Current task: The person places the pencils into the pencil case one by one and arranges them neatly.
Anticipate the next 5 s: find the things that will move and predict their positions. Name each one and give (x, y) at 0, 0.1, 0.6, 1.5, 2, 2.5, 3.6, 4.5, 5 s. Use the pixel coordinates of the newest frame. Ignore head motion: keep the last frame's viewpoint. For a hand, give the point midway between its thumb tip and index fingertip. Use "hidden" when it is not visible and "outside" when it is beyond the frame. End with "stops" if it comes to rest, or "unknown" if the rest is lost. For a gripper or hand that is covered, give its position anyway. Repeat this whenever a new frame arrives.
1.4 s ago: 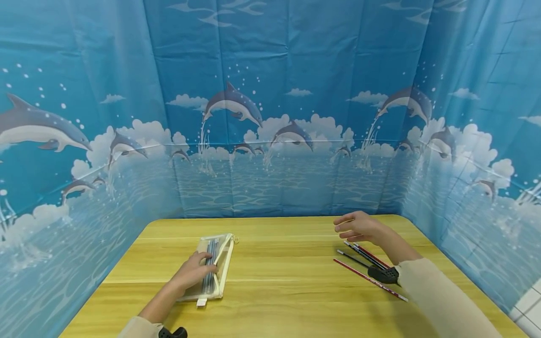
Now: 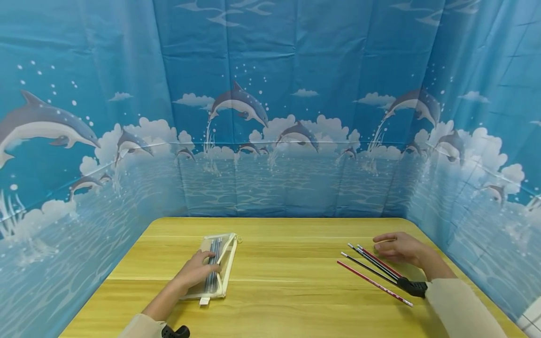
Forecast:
red pencil: (388, 268) (388, 268) (388, 268) (391, 262) (391, 256) (379, 249) (343, 244) (319, 247) (304, 249)
right hand: (384, 244) (383, 246) (382, 253) (382, 255) (383, 249) (369, 243) (335, 236) (313, 234) (300, 234)

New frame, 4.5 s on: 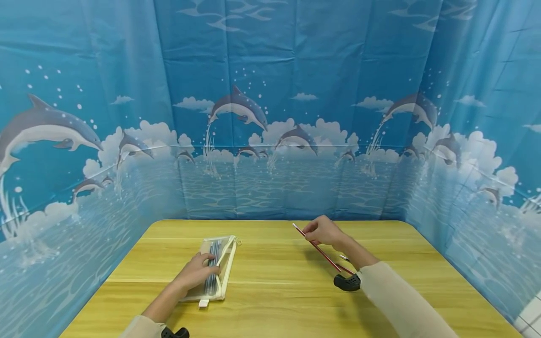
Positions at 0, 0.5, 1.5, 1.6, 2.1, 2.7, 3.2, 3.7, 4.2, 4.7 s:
red pencil: (318, 249) (303, 250) (272, 257) (269, 257) (251, 266) (234, 266) (229, 269) (223, 268) hidden hidden
right hand: (312, 236) (299, 236) (273, 240) (271, 241) (255, 248) (241, 250) (234, 253) (231, 255) (235, 251) (244, 247)

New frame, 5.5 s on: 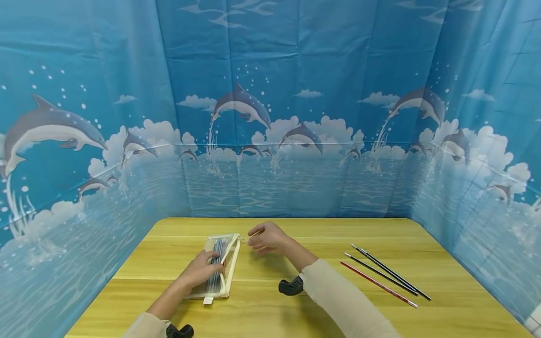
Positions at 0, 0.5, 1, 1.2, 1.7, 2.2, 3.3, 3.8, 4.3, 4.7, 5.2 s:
right hand: (256, 239) (267, 235) (277, 232) (281, 230) (291, 229) (305, 229) (335, 233) (352, 236) (367, 240) (377, 245) (381, 252)

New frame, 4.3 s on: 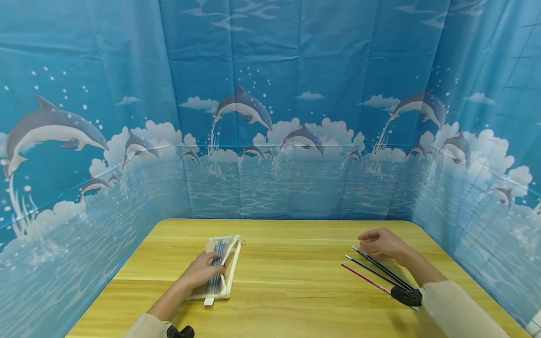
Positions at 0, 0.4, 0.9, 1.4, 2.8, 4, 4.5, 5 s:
black pencil with silver tip: (395, 274) (395, 274) (395, 274) (396, 272) (390, 258) (357, 260) (344, 263) (331, 265)
right hand: (368, 242) (378, 248) (382, 254) (382, 255) (377, 238) (350, 235) (339, 237) (328, 239)

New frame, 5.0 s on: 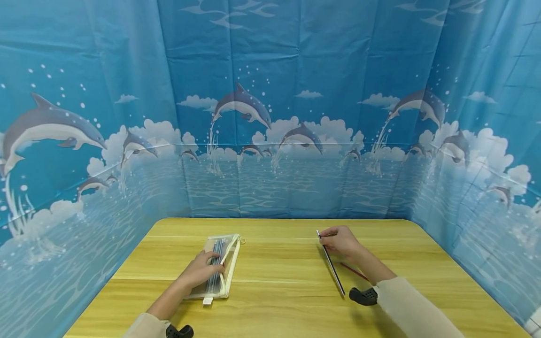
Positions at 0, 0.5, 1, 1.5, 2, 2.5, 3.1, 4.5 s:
black pencil with silver tip: (330, 264) (321, 265) (310, 265) (298, 266) (284, 265) (274, 266) (258, 267) (229, 264)
right hand: (328, 238) (318, 239) (310, 239) (299, 240) (286, 241) (278, 241) (263, 243) (241, 244)

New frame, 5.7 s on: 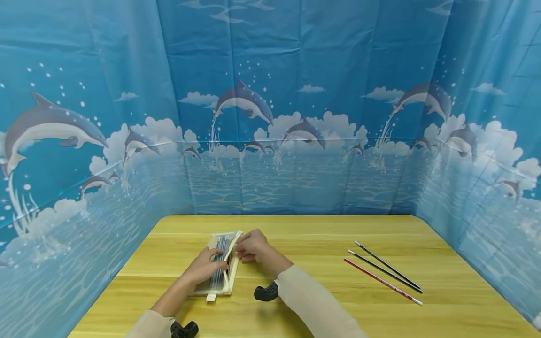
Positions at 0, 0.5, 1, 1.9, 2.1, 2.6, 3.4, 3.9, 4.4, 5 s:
right hand: (243, 246) (254, 240) (264, 237) (292, 230) (298, 230) (319, 229) (350, 232) (368, 239) (380, 252) (380, 253)

